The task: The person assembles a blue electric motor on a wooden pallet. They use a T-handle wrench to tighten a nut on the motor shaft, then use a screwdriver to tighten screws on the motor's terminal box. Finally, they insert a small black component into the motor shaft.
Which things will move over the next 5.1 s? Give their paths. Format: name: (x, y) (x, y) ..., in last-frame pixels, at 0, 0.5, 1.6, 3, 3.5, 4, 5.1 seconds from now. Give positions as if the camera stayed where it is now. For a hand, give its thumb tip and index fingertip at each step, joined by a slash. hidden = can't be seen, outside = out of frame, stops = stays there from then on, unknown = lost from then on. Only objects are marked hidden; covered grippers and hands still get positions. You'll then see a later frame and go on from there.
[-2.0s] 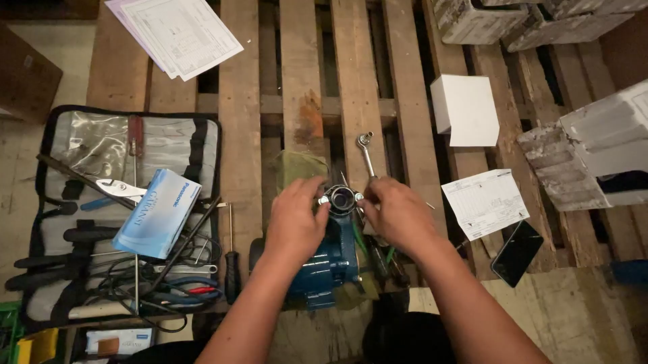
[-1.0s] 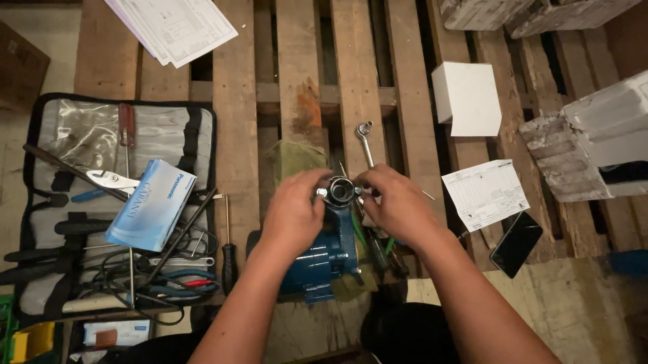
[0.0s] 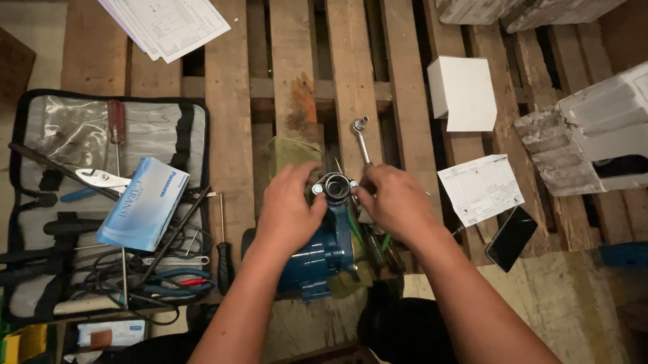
black Y-shaped socket wrench: hidden hidden hidden hidden hidden (451, 239) (436, 250)
silver hex bolt: (317, 188) (319, 188) (318, 187) (320, 187) (322, 190) (334, 196) (357, 208)
silver hex bolt: (353, 184) (355, 186) (353, 184) (355, 187) (355, 187) (358, 189) (360, 199)
right hand: (360, 192)/(365, 189) (361, 195)/(361, 181) (361, 193)/(362, 187) (362, 194)/(354, 185) (358, 191)/(356, 184) (358, 191)/(354, 183) (435, 267)/(442, 273)

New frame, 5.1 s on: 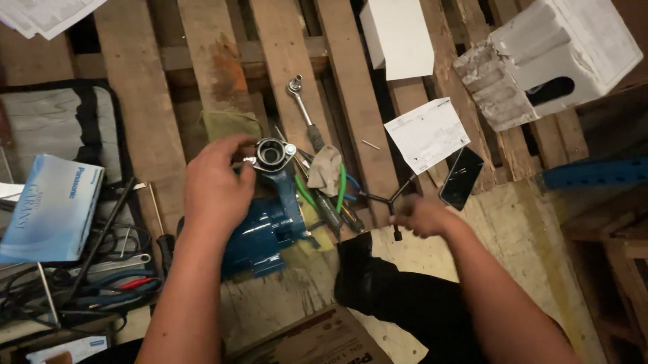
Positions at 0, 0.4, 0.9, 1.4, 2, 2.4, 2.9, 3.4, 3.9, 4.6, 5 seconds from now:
black Y-shaped socket wrench: (391, 202) (393, 203) (404, 188) (311, 216) (288, 148) (293, 129) (252, 134) (255, 154) (239, 150) stops
silver hex bolt: (250, 161) (250, 158) (230, 173) stops
left hand: (249, 166)/(254, 141) (250, 162)/(249, 141) (241, 162)/(231, 130) (277, 229)/(309, 205) (275, 176)/(294, 152) (276, 186)/(282, 122) (263, 144)/(274, 127) (256, 163)/(264, 143) (253, 152)/(259, 132) (249, 154)/(249, 137) (258, 161)/(252, 155)
right hand: (392, 219)/(400, 223) (386, 229)/(396, 222) (429, 209)/(433, 208) (359, 225)/(359, 195) (332, 166)/(326, 142) (336, 150)/(316, 136) (289, 166)/(276, 138) (278, 142)/(266, 112) (284, 118)/(265, 107) (303, 107)/(278, 89) (311, 126)/(294, 106)

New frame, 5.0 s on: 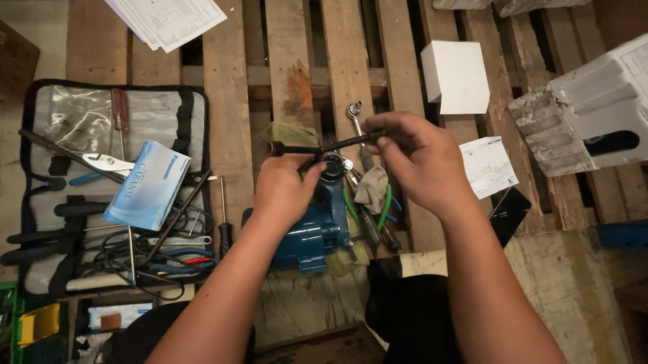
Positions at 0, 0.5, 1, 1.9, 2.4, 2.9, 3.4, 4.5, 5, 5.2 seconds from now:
black Y-shaped socket wrench: (320, 151) (321, 156) (321, 149) (348, 142) (385, 144) (371, 153) (359, 153) (356, 138) (380, 156) (378, 151)
left hand: (321, 168)/(316, 162) (316, 169)/(319, 171) (317, 166)/(322, 146) (319, 182)/(316, 144) (318, 180)/(315, 158) (318, 181)/(316, 161) (319, 182)/(317, 160) (333, 180)/(318, 157) (344, 200)/(316, 154) (344, 201)/(315, 154)
right hand: (382, 142)/(369, 124) (333, 195)/(324, 182) (322, 164)/(313, 138) (342, 150)/(341, 138) (391, 148)/(391, 137) (383, 160)/(376, 149) (375, 182)/(363, 174) (317, 122)/(341, 113) (363, 100)/(365, 110) (381, 92)/(378, 112)

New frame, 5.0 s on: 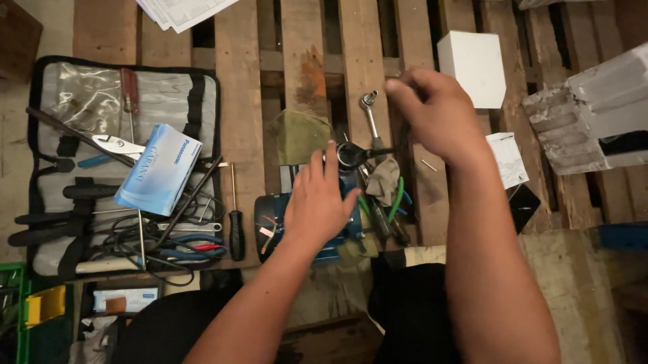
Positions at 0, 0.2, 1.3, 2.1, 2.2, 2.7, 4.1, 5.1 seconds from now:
black Y-shaped socket wrench: (401, 148) (397, 143) (393, 151) (377, 144) (378, 133) (388, 126) (347, 138) (348, 139)
left hand: (359, 192)/(332, 144) (359, 192)/(332, 144) (353, 185)/(332, 147) (351, 184)/(323, 146) (349, 180)/(323, 148) (348, 176)/(322, 150) (341, 176)/(325, 155) (349, 180)/(323, 153)
right hand: (387, 89)/(387, 100) (404, 82)/(400, 102) (389, 185)/(377, 136) (374, 147)/(389, 138) (381, 136)/(387, 133) (381, 137)/(394, 134) (342, 151)/(352, 157) (342, 155)/(353, 140)

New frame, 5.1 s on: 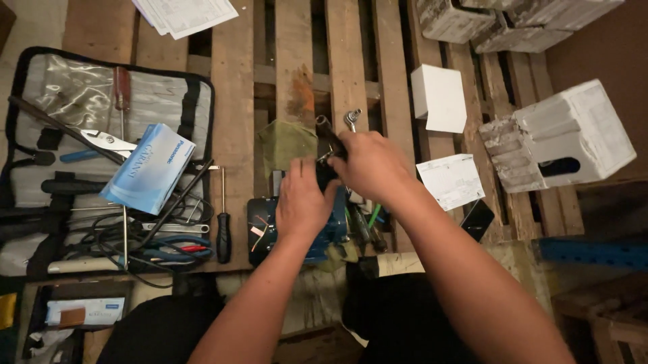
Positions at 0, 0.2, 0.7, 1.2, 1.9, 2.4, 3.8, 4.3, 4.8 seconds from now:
black Y-shaped socket wrench: (339, 148) (343, 140) (391, 150) (382, 143) (374, 147) (365, 148) (399, 132) (375, 145) (377, 153)
right hand: (334, 161)/(343, 149) (336, 156)/(343, 150) (376, 161)/(387, 157) (361, 167)/(369, 165) (353, 143)/(361, 149) (341, 163)/(350, 151) (367, 142)/(380, 130) (356, 162)/(366, 165) (360, 153)/(366, 153)

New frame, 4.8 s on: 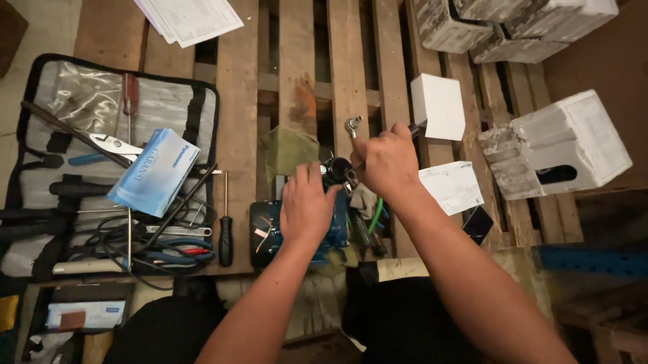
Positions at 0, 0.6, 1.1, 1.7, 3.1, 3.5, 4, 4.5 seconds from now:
black Y-shaped socket wrench: (379, 160) (362, 149) (355, 164) (344, 161) (382, 162) (384, 160) (372, 151) (344, 169)
left hand: (339, 188)/(317, 164) (341, 193)/(316, 169) (340, 194)/(321, 171) (330, 185)/(318, 184) (341, 193)/(319, 166) (346, 194)/(320, 169) (345, 196)/(319, 170) (340, 191)/(324, 180)
right hand: (362, 159)/(368, 160) (344, 151)/(344, 154) (326, 170)/(336, 172) (312, 168)/(333, 174) (358, 164)/(370, 163) (371, 161)/(376, 158) (342, 158)/(355, 156) (325, 169)/(337, 175)

